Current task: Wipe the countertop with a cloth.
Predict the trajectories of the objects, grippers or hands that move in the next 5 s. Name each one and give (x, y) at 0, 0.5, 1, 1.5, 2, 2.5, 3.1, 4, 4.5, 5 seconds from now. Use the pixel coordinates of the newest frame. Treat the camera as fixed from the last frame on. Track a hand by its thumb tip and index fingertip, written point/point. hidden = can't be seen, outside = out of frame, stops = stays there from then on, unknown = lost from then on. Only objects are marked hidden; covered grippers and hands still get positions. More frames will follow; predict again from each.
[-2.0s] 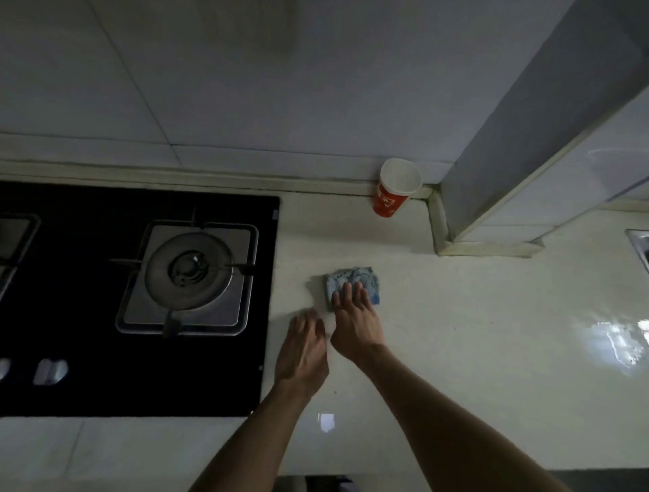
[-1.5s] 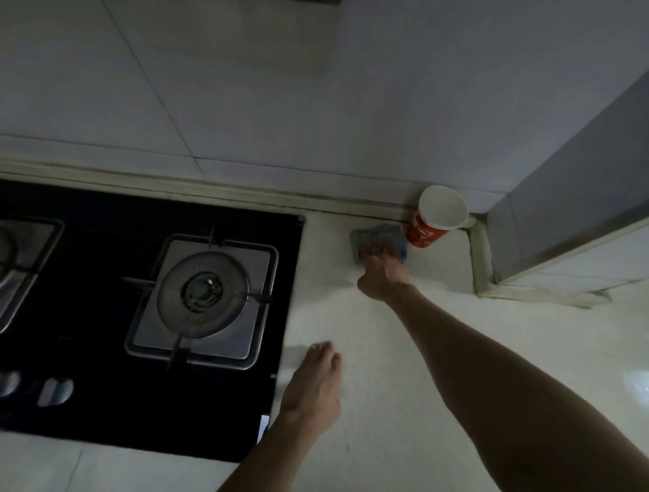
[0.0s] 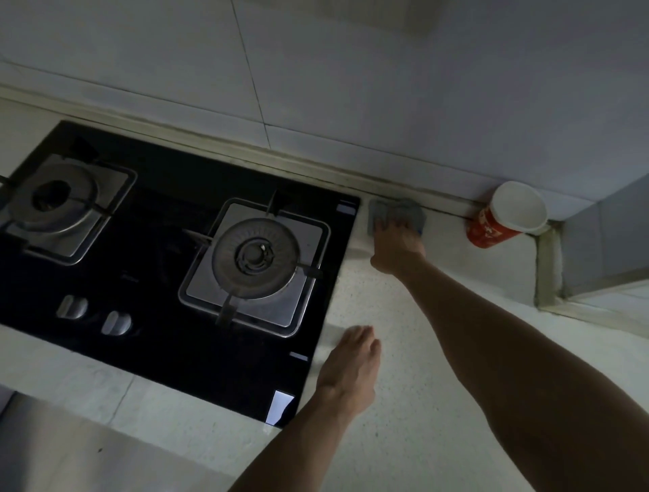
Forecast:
blue-gray cloth: (396, 216) (399, 231) (369, 261) (341, 361) (315, 461) outside (375, 450) (391, 250) (409, 235) (444, 321)
left hand: (366, 364)/(380, 322) (367, 396)/(372, 348) (319, 428)/(331, 386) outside/(293, 459) outside/(265, 484) outside outside/(336, 452) (362, 379)/(370, 340) (363, 375)/(369, 341) (362, 380)/(369, 361)
right hand: (381, 253)/(383, 223) (373, 271)/(383, 226) (342, 304)/(349, 260) (314, 412)/(320, 354) outside/(291, 451) outside outside/(357, 434) (378, 291)/(375, 255) (401, 272)/(396, 232) (423, 353)/(425, 307)

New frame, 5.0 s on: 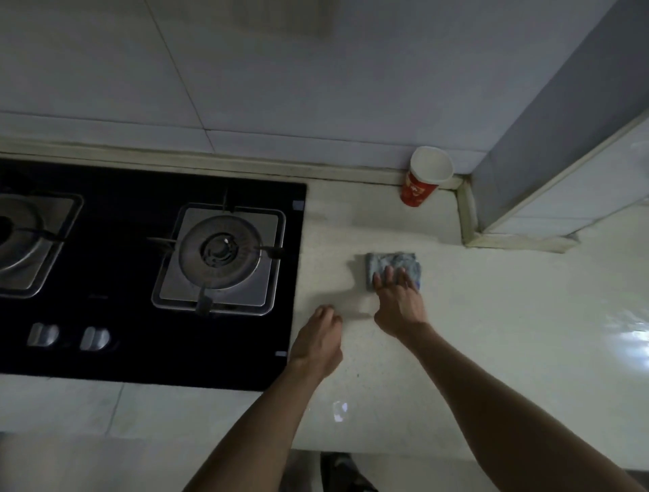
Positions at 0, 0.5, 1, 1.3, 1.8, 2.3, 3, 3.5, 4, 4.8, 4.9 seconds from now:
blue-gray cloth: (393, 270) (362, 263) (378, 232) (446, 252) (346, 277) (459, 296) (415, 351) (421, 394) (392, 425) outside outside
left hand: (336, 333)/(340, 318) (337, 362)/(337, 336) (338, 341)/(344, 326) (345, 344)/(346, 331) (347, 406)/(343, 382) (346, 415)/(344, 385) (335, 442)/(341, 412) (320, 464)/(323, 431) (353, 468)/(357, 434) (551, 413)/(551, 393) (561, 410)/(560, 393)
right hand: (383, 300)/(377, 263) (360, 297)/(344, 263) (381, 261)/(365, 233) (436, 286)/(433, 247) (360, 312)/(336, 283) (439, 323)/(441, 289) (419, 394)/(404, 357) (393, 428)/(403, 380) outside/(378, 439) outside outside

